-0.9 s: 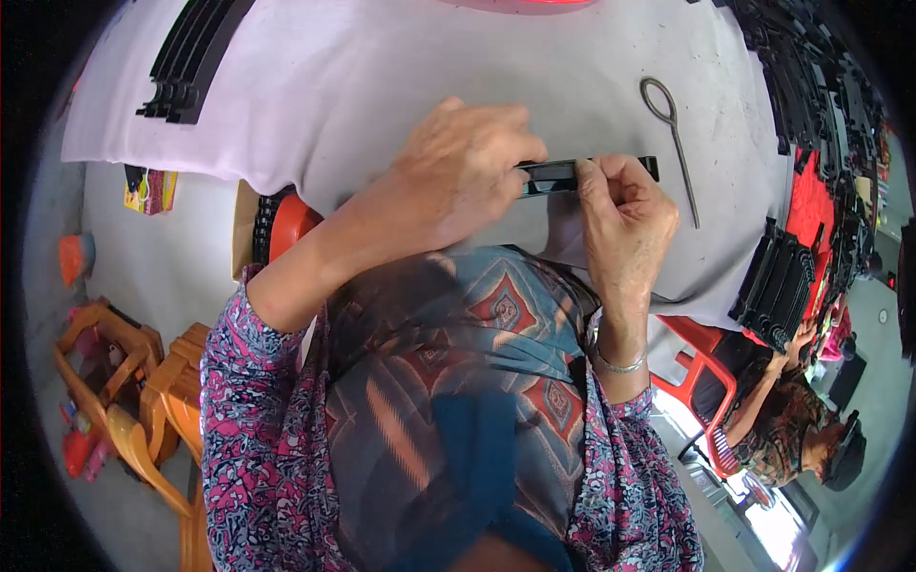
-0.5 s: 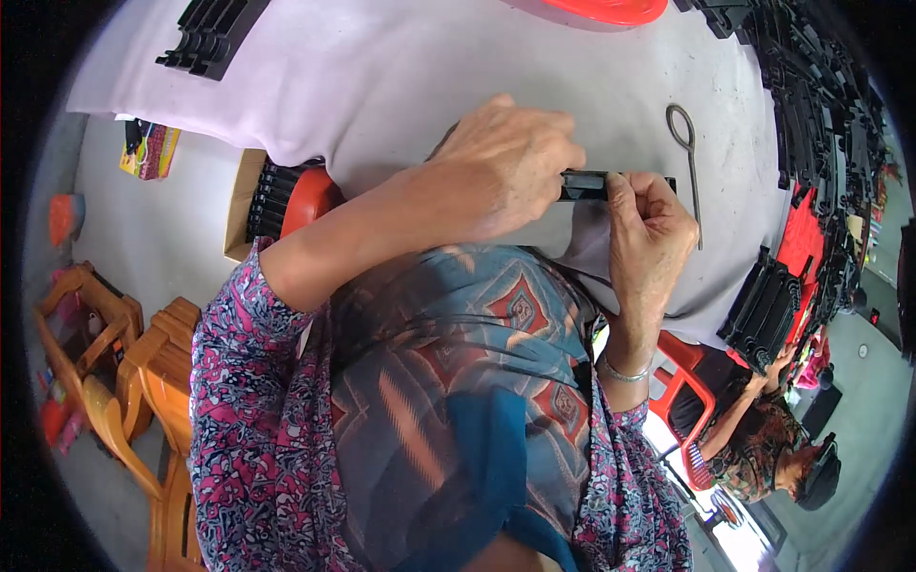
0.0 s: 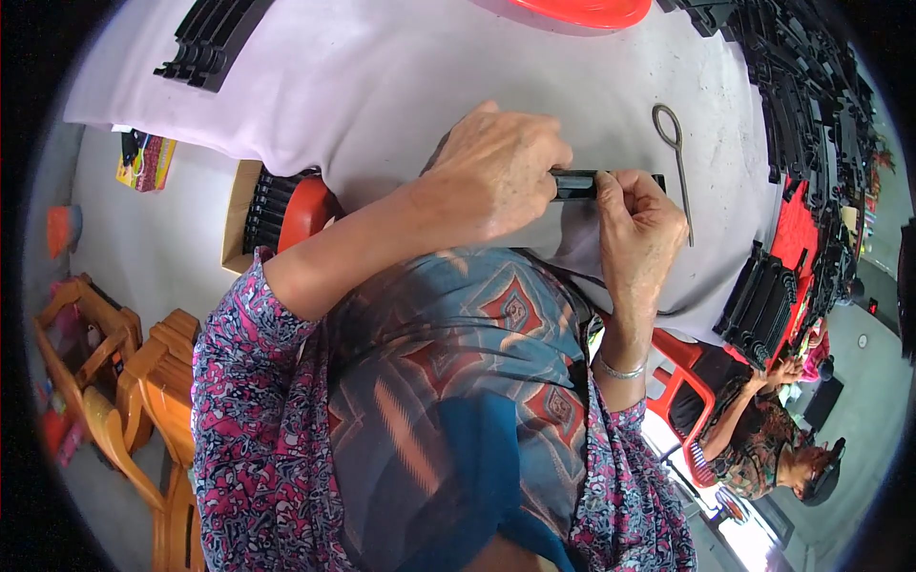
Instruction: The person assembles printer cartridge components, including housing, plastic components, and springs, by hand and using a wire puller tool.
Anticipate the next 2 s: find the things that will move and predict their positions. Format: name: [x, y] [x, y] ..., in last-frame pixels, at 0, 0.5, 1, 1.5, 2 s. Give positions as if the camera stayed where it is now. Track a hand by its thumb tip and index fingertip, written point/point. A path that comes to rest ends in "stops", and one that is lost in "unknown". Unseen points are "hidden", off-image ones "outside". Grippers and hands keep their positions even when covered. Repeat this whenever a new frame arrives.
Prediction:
black plastic cartridge housing: [565, 183] [562, 182] [567, 183] [584, 185] [596, 188]
left hand: [539, 175]/[545, 166] [541, 171]/[544, 166] [543, 173]/[557, 164] [555, 184]/[568, 173] [553, 188]/[572, 187]
right hand: [605, 176]/[606, 189] [579, 183]/[595, 180] [553, 198]/[592, 186] [563, 200]/[591, 186] [671, 159]/[682, 158]

